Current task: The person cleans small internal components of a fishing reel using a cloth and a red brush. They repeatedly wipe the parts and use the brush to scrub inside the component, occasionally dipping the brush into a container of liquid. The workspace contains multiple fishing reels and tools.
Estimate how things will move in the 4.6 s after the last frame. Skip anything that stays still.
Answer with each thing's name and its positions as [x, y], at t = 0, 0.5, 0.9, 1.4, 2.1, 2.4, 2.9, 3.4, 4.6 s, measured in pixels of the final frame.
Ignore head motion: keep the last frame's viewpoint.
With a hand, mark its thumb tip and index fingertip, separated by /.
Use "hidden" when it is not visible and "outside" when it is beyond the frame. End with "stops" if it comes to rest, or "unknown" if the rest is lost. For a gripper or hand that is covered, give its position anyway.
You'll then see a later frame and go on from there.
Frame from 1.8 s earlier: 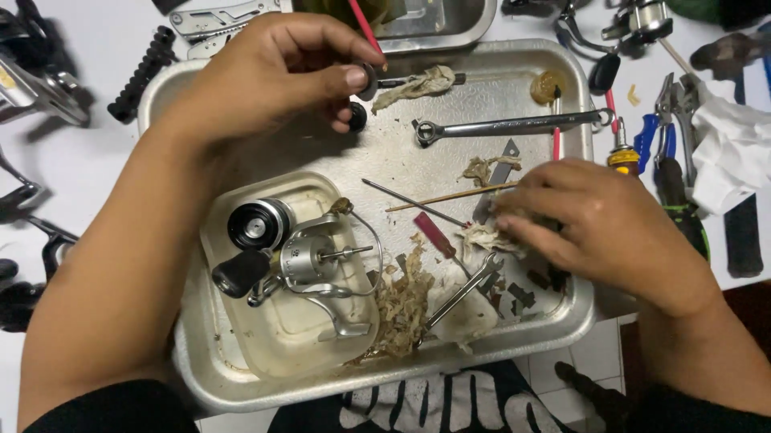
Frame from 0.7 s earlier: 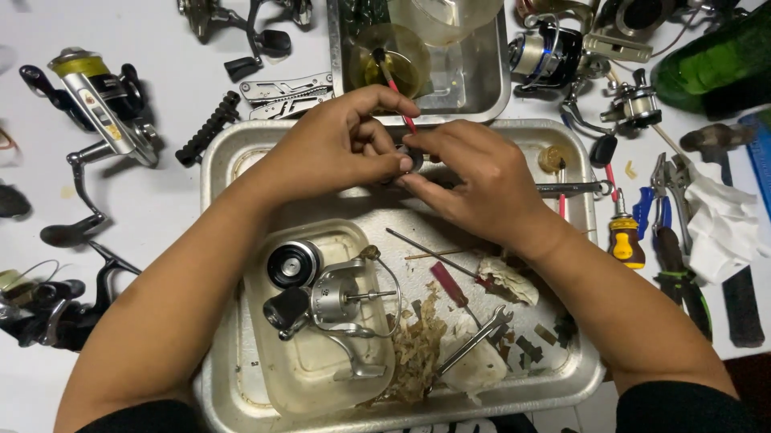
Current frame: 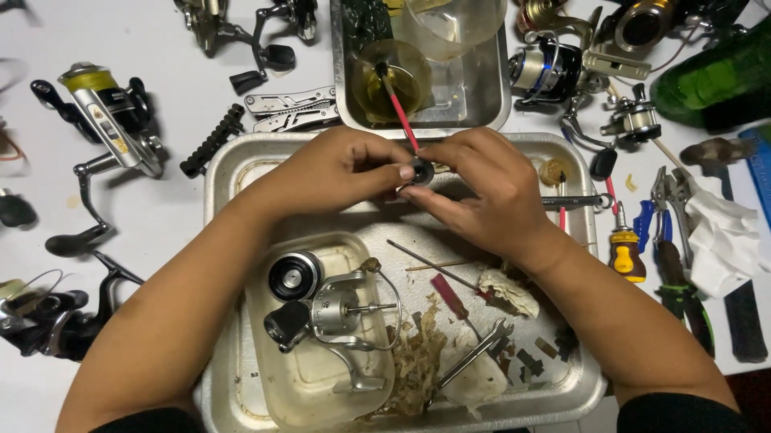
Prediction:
small round silver and black reel part: [419, 172] [417, 173] [419, 168] [413, 151] stops
small brown-stained cloth scrap: [499, 238] [499, 238] [499, 238] [499, 238] [499, 238] [499, 238] [496, 235] [610, 203] [431, 148]
left hand: [413, 175]/[413, 193] [406, 177]/[415, 181] [412, 185]/[429, 153] [404, 162]/[414, 133] [404, 147]/[407, 134] [401, 150]/[403, 139] [403, 150]/[403, 140] [403, 146]/[405, 135] [398, 155]/[406, 140]
right hand: [402, 191]/[424, 152] [434, 168]/[424, 153] [431, 164]/[424, 143] [425, 157]/[423, 128] [560, 252]/[556, 240] [534, 253]/[531, 243] [497, 237]/[482, 219] [620, 196]/[623, 189] [432, 150]/[422, 129]

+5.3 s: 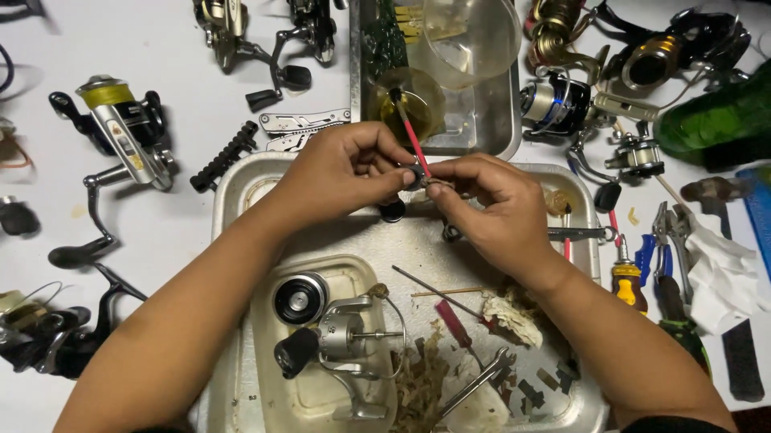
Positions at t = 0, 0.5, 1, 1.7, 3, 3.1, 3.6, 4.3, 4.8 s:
small round silver and black reel part: [416, 177] [423, 187] [424, 192] [429, 199] [425, 196] stops
small brown-stained cloth scrap: [432, 183] [441, 192] [450, 201] [450, 199] [444, 196] [441, 196] [441, 207] [440, 204] [440, 186]
left hand: [405, 180]/[409, 159] [413, 194]/[418, 179] [419, 203]/[429, 178] [419, 213]/[442, 178] [417, 222]/[430, 181] [414, 217]/[427, 178] [413, 214]/[425, 172] [413, 214]/[426, 175] [416, 218]/[426, 178]
right hand: [431, 187]/[430, 169] [429, 192]/[431, 182] [438, 200]/[440, 199] [445, 202]/[442, 199] [443, 191]/[439, 192] [440, 197]/[437, 196] [439, 203]/[439, 205] [436, 202]/[438, 201] [443, 193]/[446, 186]

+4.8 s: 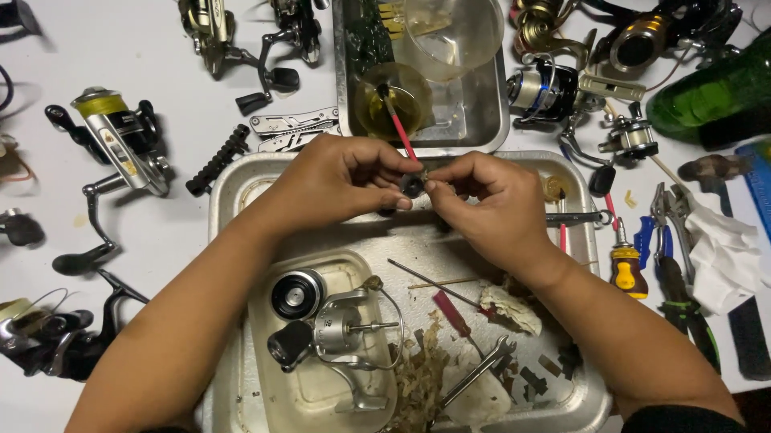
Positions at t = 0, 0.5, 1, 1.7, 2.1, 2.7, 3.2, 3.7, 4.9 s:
small round silver and black reel part: [412, 185] [412, 179] [407, 168] [412, 174] [413, 180] [410, 179] [415, 184] [423, 186] [423, 184]
small brown-stained cloth scrap: [426, 177] [429, 176] [444, 163] [433, 170] [436, 184] [426, 185] hidden hidden hidden
left hand: [405, 210]/[414, 170] [407, 203]/[415, 159] [401, 194]/[408, 150] [403, 186]/[420, 160] [401, 198]/[421, 161] [400, 206]/[410, 163] [411, 204]/[417, 161] [413, 200]/[419, 194] [406, 198]/[414, 191]
right hand: [431, 184]/[433, 176] [435, 183]/[434, 175] [451, 172]/[450, 164] [439, 176]/[439, 156] [432, 184]/[426, 174] [430, 187]/[427, 181] [423, 194]/[428, 193] [434, 194]/[431, 196] [434, 195]/[436, 191]

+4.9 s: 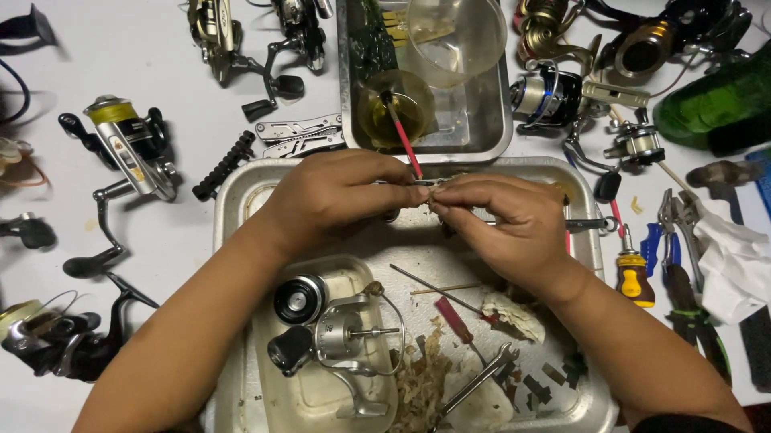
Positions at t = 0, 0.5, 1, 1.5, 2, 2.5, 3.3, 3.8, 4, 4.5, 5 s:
small round silver and black reel part: [424, 192] [421, 190] [427, 202] [424, 199] [427, 199] [421, 191] [425, 195] [425, 196] [414, 193] [383, 182] [333, 225]
small brown-stained cloth scrap: hidden hidden [436, 198] [436, 200] [438, 194] [442, 207] hidden hidden hidden [494, 312] [494, 297]
left hand: [407, 206]/[415, 199] [408, 207]/[415, 204] [411, 207]/[414, 211] [410, 203]/[413, 208] [410, 212]/[419, 212] [414, 198]/[417, 201] [414, 208]/[425, 150] [412, 213]/[428, 153] [410, 207]/[424, 152] [384, 188]/[399, 177] [318, 225]/[341, 222]
right hand: [435, 202]/[437, 198] [434, 205]/[435, 195] [441, 208]/[439, 199] [435, 210]/[447, 214] [444, 194]/[454, 196] [453, 193]/[441, 189] [440, 200]/[441, 204] [439, 197]/[443, 200] [425, 200]/[429, 201] [491, 317]/[474, 309] [420, 247]/[405, 214]

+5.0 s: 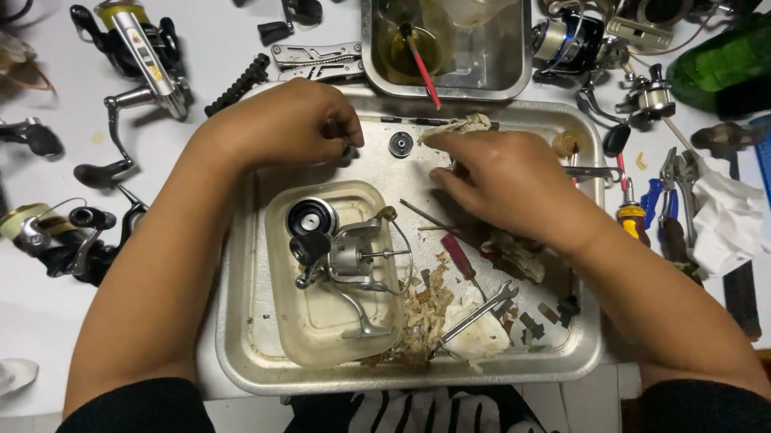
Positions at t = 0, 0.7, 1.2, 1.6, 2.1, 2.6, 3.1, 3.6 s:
small round silver and black reel part: [348, 150] [342, 146] [359, 198] [360, 200] stops
round black reel knob: [400, 144] [404, 149] [445, 149] [482, 142] [519, 133] [493, 133] [465, 124] [449, 120]
left hand: [335, 146]/[357, 147] [336, 140]/[344, 141] [350, 189]/[380, 181] [349, 203]/[368, 197] [343, 205]/[384, 162] [405, 152]/[422, 132] [453, 127]/[495, 108] [436, 131]/[469, 113]
right hand: [436, 173]/[423, 141] [412, 170]/[406, 138] [449, 168]/[445, 133] [483, 164]/[475, 126] [541, 146]/[501, 111] [485, 157]/[491, 110] [458, 141]/[472, 99] [510, 112]/[518, 79]

